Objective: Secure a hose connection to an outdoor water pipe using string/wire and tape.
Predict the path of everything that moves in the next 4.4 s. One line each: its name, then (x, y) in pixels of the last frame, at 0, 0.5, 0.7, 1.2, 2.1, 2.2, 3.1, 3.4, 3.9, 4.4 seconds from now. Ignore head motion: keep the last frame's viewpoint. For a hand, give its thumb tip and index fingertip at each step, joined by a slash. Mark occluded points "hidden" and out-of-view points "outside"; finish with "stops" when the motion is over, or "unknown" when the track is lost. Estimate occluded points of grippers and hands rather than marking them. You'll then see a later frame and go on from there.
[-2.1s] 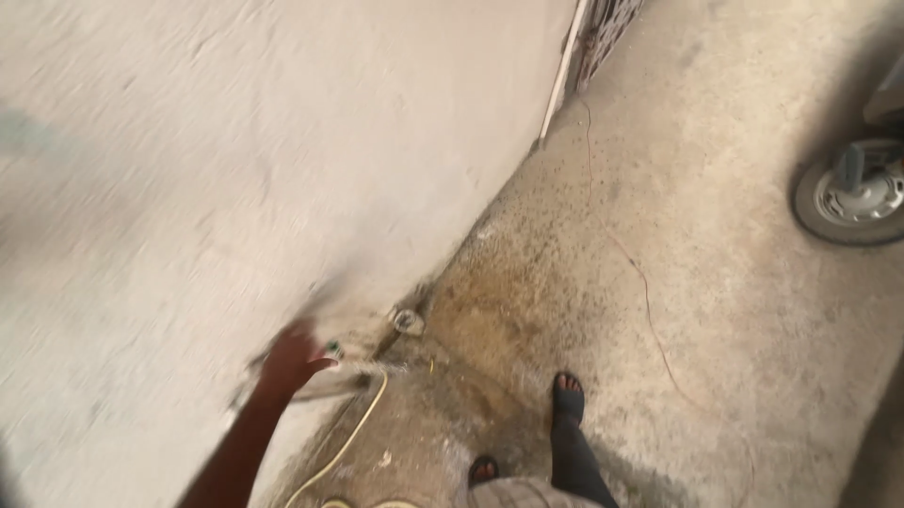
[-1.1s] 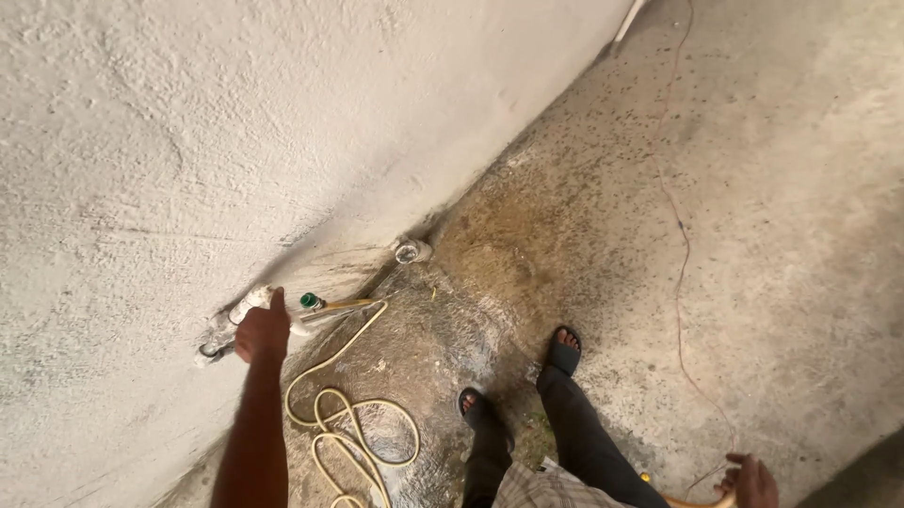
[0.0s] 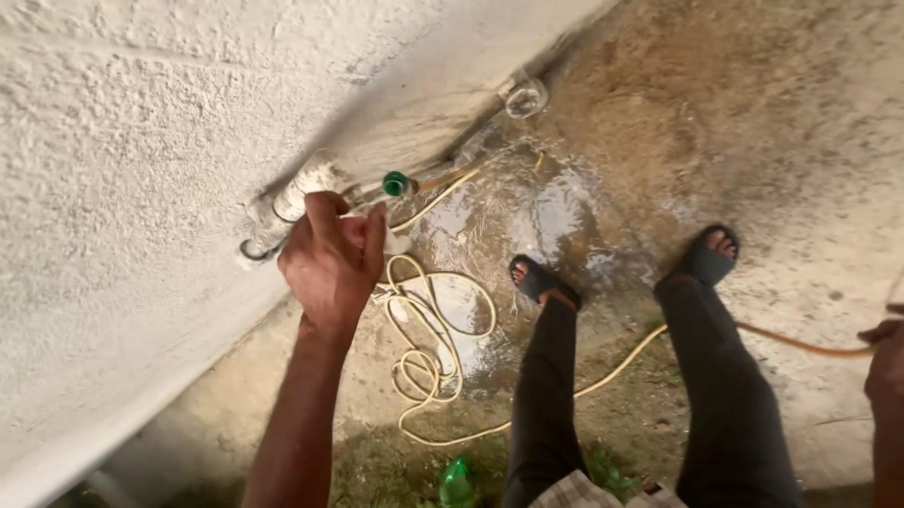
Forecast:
yellow garden hose with green connector: (431, 313) (433, 307) (401, 324) (376, 332) (371, 353) (368, 347) (367, 330) (368, 328) (370, 326) (376, 331)
pink tap knob: (336, 240) (339, 279) stops
left hand: (376, 199)/(334, 201) (376, 290)/(380, 269) (446, 209)/(397, 199) (453, 228)/(442, 240) (414, 224)/(407, 239) (419, 225)/(412, 242) (400, 226)/(400, 229) (444, 240)/(428, 248) (413, 241)/(406, 249) (418, 243)/(413, 258)
right hand: (900, 318)/(888, 313) (825, 220)/(822, 227) (785, 217)/(782, 229) (740, 191)/(735, 210) (582, 214)/(586, 209) (564, 223)/(568, 217) (579, 226)/(586, 225) (577, 228)/(584, 228) (585, 228)/(593, 226) (599, 229)/(612, 229)

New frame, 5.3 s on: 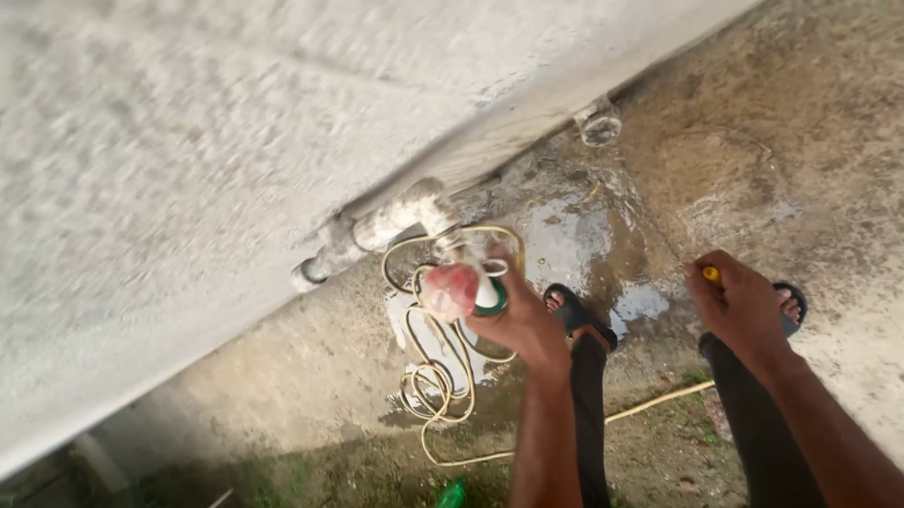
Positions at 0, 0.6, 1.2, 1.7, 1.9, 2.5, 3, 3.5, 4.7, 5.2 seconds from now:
yellow garden hose with green connector: (452, 346) (434, 344) (469, 385) (450, 405) (449, 424) (491, 411) (470, 382) (462, 386) (454, 441) (386, 396)
white string: (490, 265) (490, 265) (457, 291) (417, 257) (401, 274) (497, 258) (465, 255) (441, 261) (414, 259) (421, 244)
left hand: (495, 252)/(503, 264) (511, 267)/(499, 275) (456, 308)/(431, 268) (420, 271)/(415, 247) (418, 287)/(403, 255) (472, 308)/(464, 283) (436, 268)/(423, 247) (420, 257)/(409, 237) (425, 260)/(422, 251) (423, 245)/(422, 238)
right hand: (687, 266)/(696, 265) (693, 268)/(704, 268) (710, 266)/(716, 262) (664, 275)/(668, 277) (607, 289)/(613, 288) (513, 256)/(510, 235) (488, 222)/(483, 224) (468, 263)/(467, 254) (424, 247)/(421, 238) (451, 231)/(450, 223)

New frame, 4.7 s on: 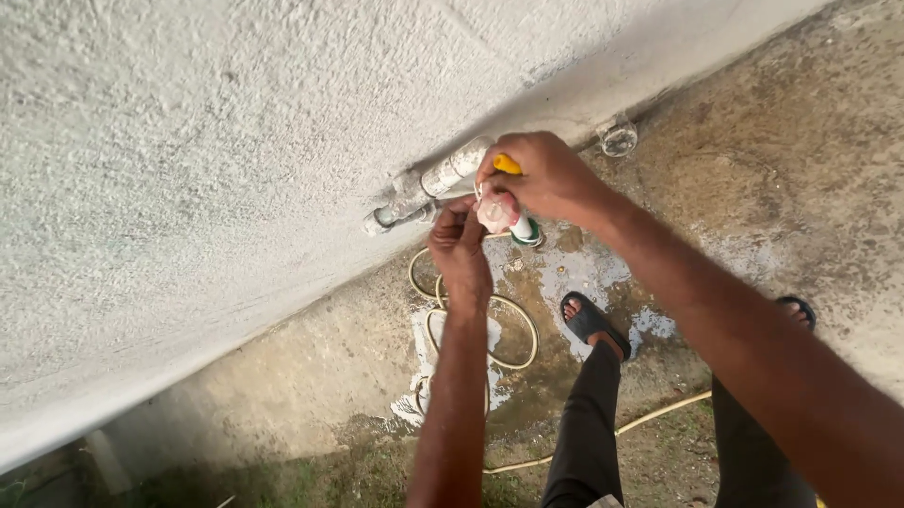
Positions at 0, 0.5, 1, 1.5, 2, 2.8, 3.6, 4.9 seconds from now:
yellow garden hose with green connector: (494, 360) (438, 317) (447, 321) (457, 325) (488, 317) (476, 285) (494, 289) (513, 320)
pink tap knob: (497, 212) (497, 212) (497, 212) (497, 212) (497, 212) (497, 212) (497, 212) (508, 195)
white string: (479, 190) (486, 181) (511, 192) (521, 203) (547, 197) (528, 177) (528, 177) hidden
left hand: (479, 210)/(478, 201) (478, 199)/(479, 191) (484, 212)/(479, 198) (516, 240)/(507, 223) (564, 196)/(548, 191) (549, 191)/(539, 197) (531, 186)/(532, 189) (506, 204)/(500, 171)
right hand: (484, 189)/(482, 184) (508, 177)/(507, 172) (522, 181)/(526, 177) (536, 229)/(536, 215) (584, 217)/(583, 209) (647, 244)/(655, 238) (661, 244)/(663, 244) (765, 214)/(762, 204)

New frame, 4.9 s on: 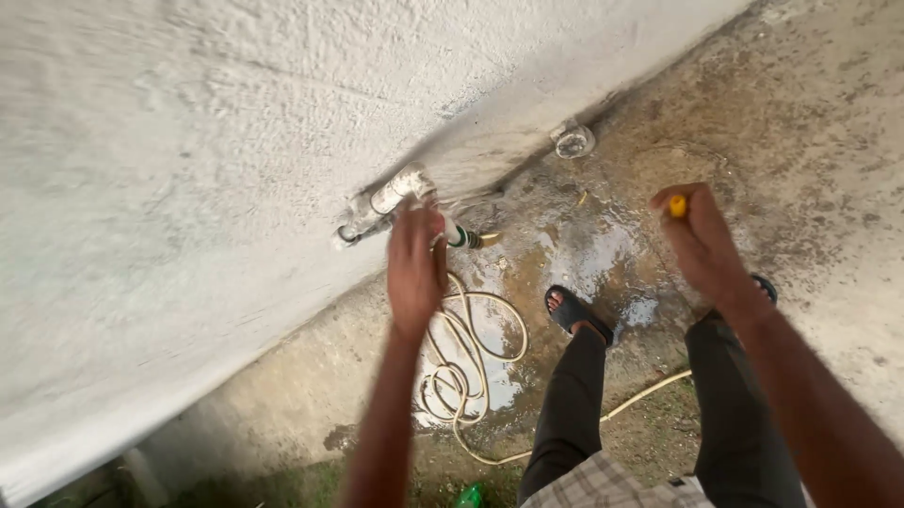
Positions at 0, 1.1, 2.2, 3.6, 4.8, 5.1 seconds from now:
yellow garden hose with green connector: (463, 332) (461, 329) (413, 447) outside outside outside
pink tap knob: (432, 226) (409, 174) (451, 205) hidden hidden hidden
left hand: (442, 230)/(429, 204) (413, 184)/(417, 160) (459, 223)/(437, 211) outside outside outside
right hand: (670, 215)/(666, 207) outside (847, 317)/(865, 274) outside (376, 502)/(369, 494) outside

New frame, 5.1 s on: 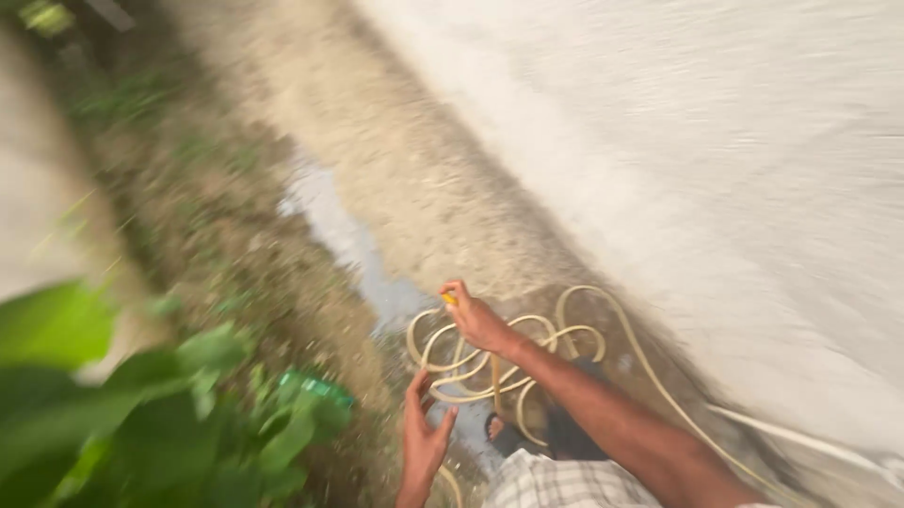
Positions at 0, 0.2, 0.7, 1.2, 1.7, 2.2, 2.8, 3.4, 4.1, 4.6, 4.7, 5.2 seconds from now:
yellow garden hose with green connector: (473, 360) (469, 359) (484, 407) (594, 389) (604, 401) (584, 382) (569, 372) (576, 368) (605, 383) stops
left hand: (455, 408)/(424, 372) (451, 397)/(424, 355) (500, 327)/(504, 309) (554, 376)/(560, 373) (606, 405)/(614, 402) (636, 439)/(639, 437) (658, 450)/(659, 439) (683, 452)/(684, 441) outside outside outside outside
right hand: (451, 306)/(448, 288) (463, 313)/(460, 289) (545, 325)/(573, 284) outside outside outside outside outside outside outside outside outside

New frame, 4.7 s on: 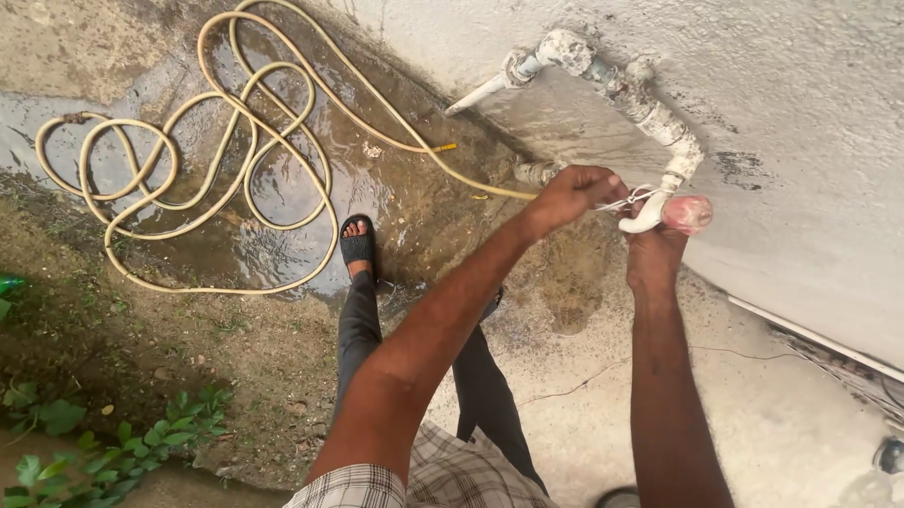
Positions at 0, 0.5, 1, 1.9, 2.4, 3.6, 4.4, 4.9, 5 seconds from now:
white string: (631, 198) (628, 199) (639, 186) (654, 185) (648, 193) (649, 183) (653, 180) (640, 175) (637, 170)
left hand: (616, 183)/(623, 193) (625, 208)/(626, 201) (632, 192)/(637, 187) (644, 187)/(652, 176) (650, 192)/(652, 183) (643, 180)/(646, 175) (639, 177)/(644, 173) (628, 179)/(632, 173) (627, 176)/(632, 168)
right hand: (635, 203)/(641, 195) (630, 210)/(636, 193) (680, 187)/(676, 174) (668, 175)/(670, 170) (662, 196)/(675, 198) (649, 180)/(652, 176) (660, 183)/(663, 179) (639, 182)/(638, 172) (640, 180)/(639, 172)

